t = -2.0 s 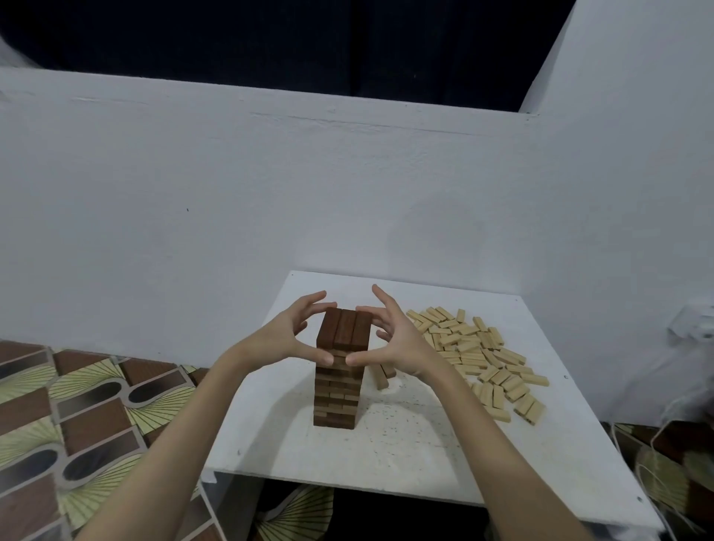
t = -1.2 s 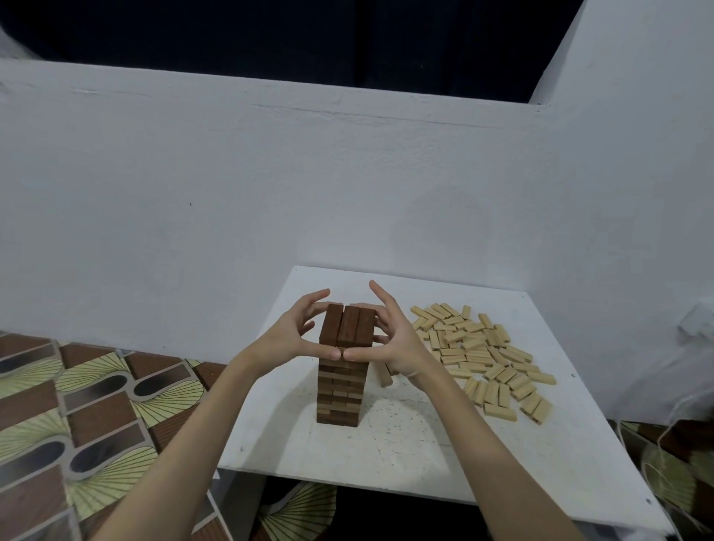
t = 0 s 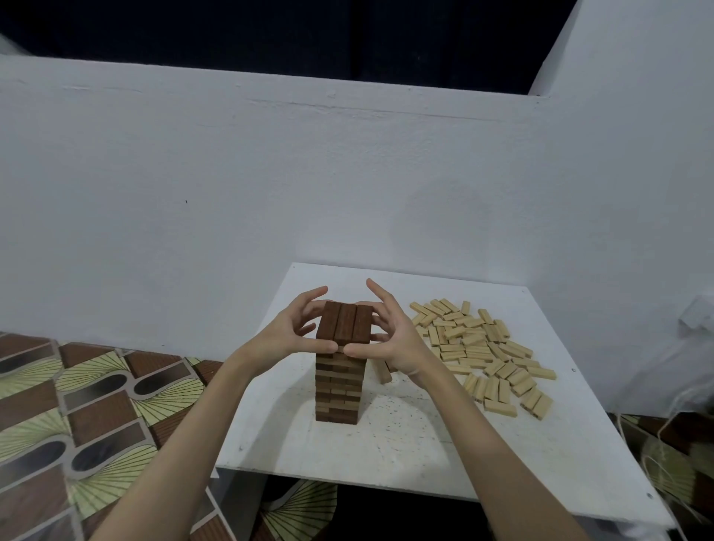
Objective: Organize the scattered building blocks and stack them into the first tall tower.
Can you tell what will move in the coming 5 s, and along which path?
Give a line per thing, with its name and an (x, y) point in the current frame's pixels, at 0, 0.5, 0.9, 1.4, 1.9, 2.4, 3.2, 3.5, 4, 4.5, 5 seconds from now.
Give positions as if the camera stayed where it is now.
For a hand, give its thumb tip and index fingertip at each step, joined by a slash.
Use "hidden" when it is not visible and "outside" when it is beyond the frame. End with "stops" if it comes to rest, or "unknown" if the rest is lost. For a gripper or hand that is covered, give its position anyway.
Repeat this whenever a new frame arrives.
row of three brown wooden blocks: (383, 370) (383, 370) (383, 370) (383, 370) (399, 347) (402, 355) (407, 362) (419, 380) (424, 387) stops
left hand: (338, 351)/(333, 292) (340, 307)/(330, 279) (380, 280)/(376, 250) (435, 357)/(435, 339) (399, 360)/(387, 340) (394, 365)/(393, 346) (388, 373)/(383, 343) (408, 392)/(391, 366) (420, 411)/(395, 368) (414, 409)/(397, 369) (408, 401)/(399, 370)
right hand: (344, 350)/(365, 283) (356, 350)/(377, 280) (431, 319)/(435, 298) (451, 375)/(444, 363) (421, 354)/(405, 328) (410, 360)/(403, 352) (402, 384)/(416, 340) (436, 404)/(419, 350) (467, 396)/(455, 370) (445, 400)/(442, 374) (446, 397)/(445, 371)

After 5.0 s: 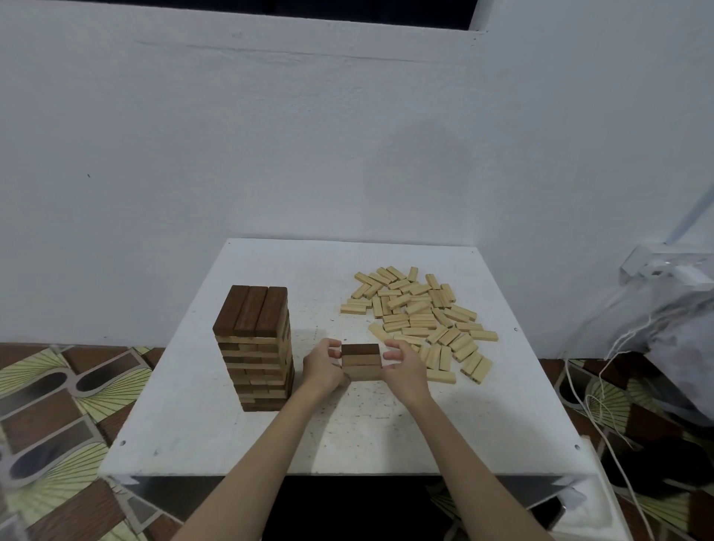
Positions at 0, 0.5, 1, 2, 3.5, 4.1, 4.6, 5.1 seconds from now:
row of three brown wooden blocks: (361, 361) (362, 360) (361, 359) (361, 358) (362, 361) (362, 360) (364, 358) (387, 331)
left hand: (346, 379)/(338, 347) (343, 373)/(337, 352) (343, 373)/(335, 347) (344, 370)/(335, 345) (345, 371)/(335, 345) (346, 370)/(336, 344) (347, 368)/(338, 341) (368, 346)/(359, 309)
right hand: (385, 371)/(385, 343) (395, 367)/(387, 347) (393, 364)/(384, 344) (385, 363)/(384, 346) (382, 368)/(382, 352) (383, 369)/(383, 352) (384, 368)/(386, 350) (406, 338)/(412, 315)

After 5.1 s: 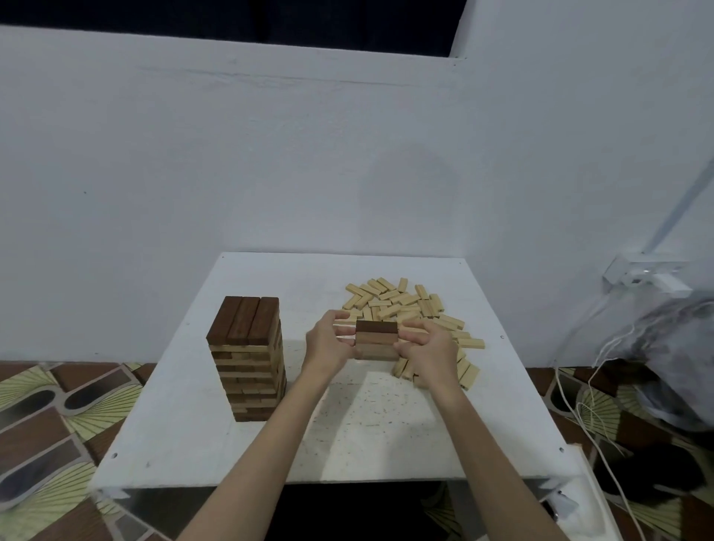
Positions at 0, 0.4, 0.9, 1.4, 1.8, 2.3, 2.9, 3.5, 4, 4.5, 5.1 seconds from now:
row of three brown wooden blocks: (376, 339) (386, 307) (310, 288) (245, 305) (237, 312) stops
left hand: (358, 354)/(349, 318) (363, 319)/(356, 278) (285, 302)/(277, 252) (219, 323)/(215, 272) (214, 328)/(209, 279) (214, 326)/(211, 281) (175, 253)/(196, 259) (169, 290)/(222, 284) (168, 270)/(204, 267) (245, 355)/(256, 258) (244, 350)/(255, 258)
right hand: (395, 346)/(400, 323) (410, 312)/(419, 284) (338, 296)/(351, 265) (272, 311)/(287, 279) (262, 316)/(276, 285) (262, 314)/(277, 285) (293, 270)/(300, 264) (232, 309)/(271, 285) (260, 281)/(293, 268) (244, 356)/(259, 247) (248, 349)/(252, 245)

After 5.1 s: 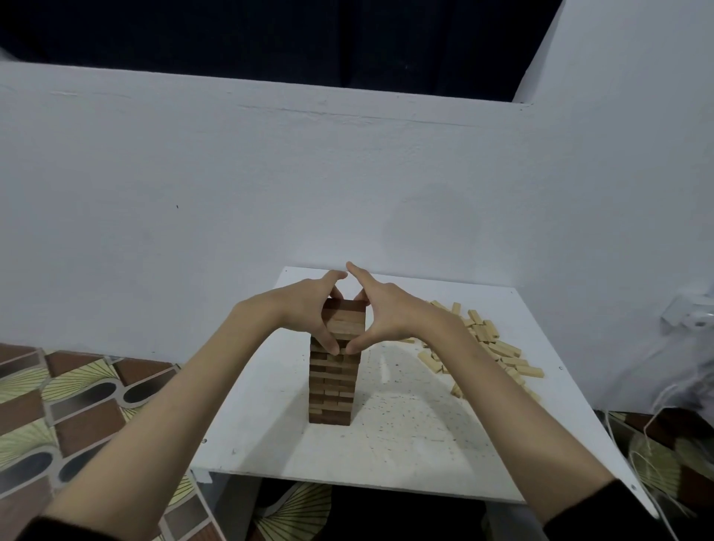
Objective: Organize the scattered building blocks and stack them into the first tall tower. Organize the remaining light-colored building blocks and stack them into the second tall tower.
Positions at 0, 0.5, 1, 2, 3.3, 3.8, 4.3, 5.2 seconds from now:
row of three light wooden blocks: (460, 390) (460, 390) (460, 390) (460, 390) (460, 390) (484, 388) (471, 403) (441, 400)
left hand: (339, 352)/(345, 272) (333, 352)/(341, 267) (307, 265)/(314, 264) (294, 371)/(340, 377) (447, 406)/(446, 390) (485, 409)/(483, 390) (466, 416)/(455, 381) (444, 401)/(427, 374)
right hand: (345, 351)/(347, 260) (347, 353)/(351, 259) (402, 328)/(402, 288) (365, 378)/(332, 372) (498, 416)/(489, 397) (495, 424)/(492, 410) (487, 430)/(484, 403) (443, 412)/(453, 378)

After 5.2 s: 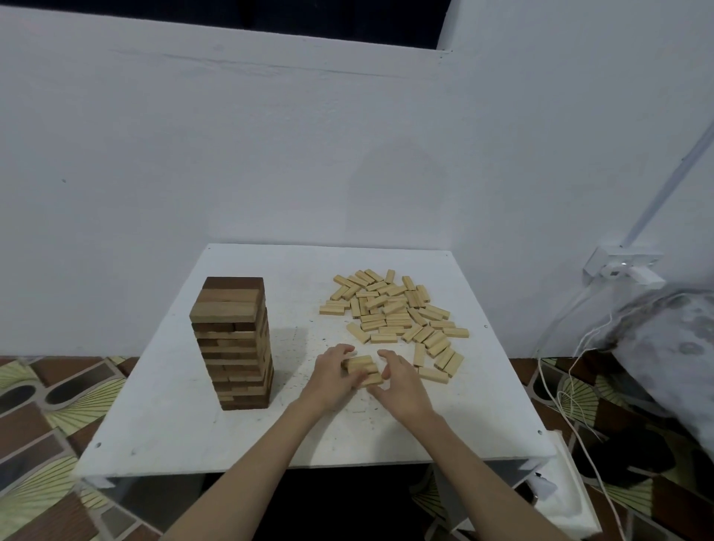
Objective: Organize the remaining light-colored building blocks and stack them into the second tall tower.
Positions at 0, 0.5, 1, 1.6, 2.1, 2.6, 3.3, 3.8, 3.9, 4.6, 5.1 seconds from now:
row of three light wooden blocks: (364, 370) (364, 373) (369, 380) (429, 403) (439, 402) (446, 387) stops
pile of light wooden blocks: (390, 313) (390, 313) (390, 313) (390, 313) (390, 313) (390, 313) (385, 304) (376, 302) (375, 302) (373, 309) (373, 309)
left hand: (366, 371)/(352, 346) (366, 393)/(355, 346) (367, 402)/(357, 351) (428, 426)/(416, 368) (439, 425)/(426, 370) (446, 407)/(434, 366) (408, 334)/(390, 311) (392, 343)/(394, 320) (384, 341)/(384, 317) (442, 419)/(431, 356) (440, 408)/(429, 358)
right hand: (366, 382)/(378, 347) (380, 387)/(372, 344) (377, 390)/(378, 348) (433, 415)/(432, 369) (460, 410)/(447, 372) (464, 374)/(474, 351) (460, 331)/(460, 313) (411, 333)/(410, 322) (403, 335)/(403, 323) (443, 412)/(441, 359) (444, 410)/(443, 368)

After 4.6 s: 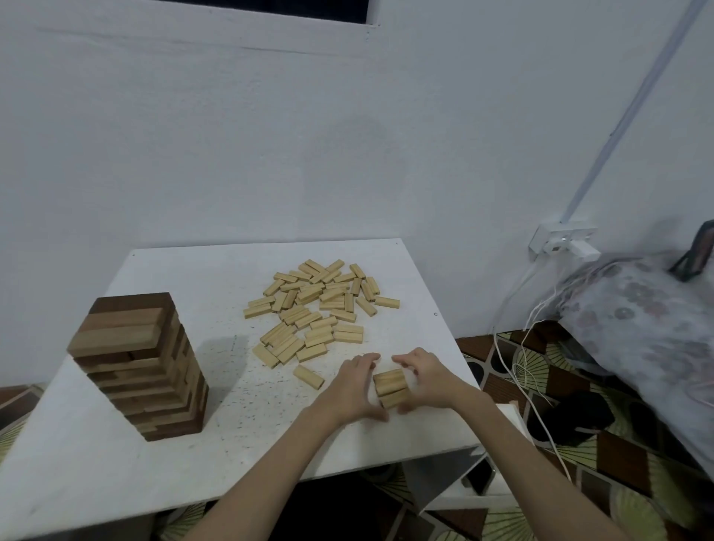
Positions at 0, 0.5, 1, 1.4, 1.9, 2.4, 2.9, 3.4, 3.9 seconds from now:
left hand: (392, 419)/(379, 353) (390, 407)/(378, 355) (358, 385)/(367, 382) (362, 382)/(367, 384) (375, 395)/(363, 379) (393, 415)/(368, 348) (393, 408)/(370, 347) (392, 406)/(371, 345) (357, 370)/(353, 358)
right hand: (394, 410)/(391, 354) (396, 407)/(394, 363) (419, 382)/(419, 365) (417, 384)/(417, 368) (419, 390)/(419, 363) (404, 407)/(397, 347) (401, 404)/(396, 349) (402, 400)/(398, 348) (422, 376)/(417, 343)

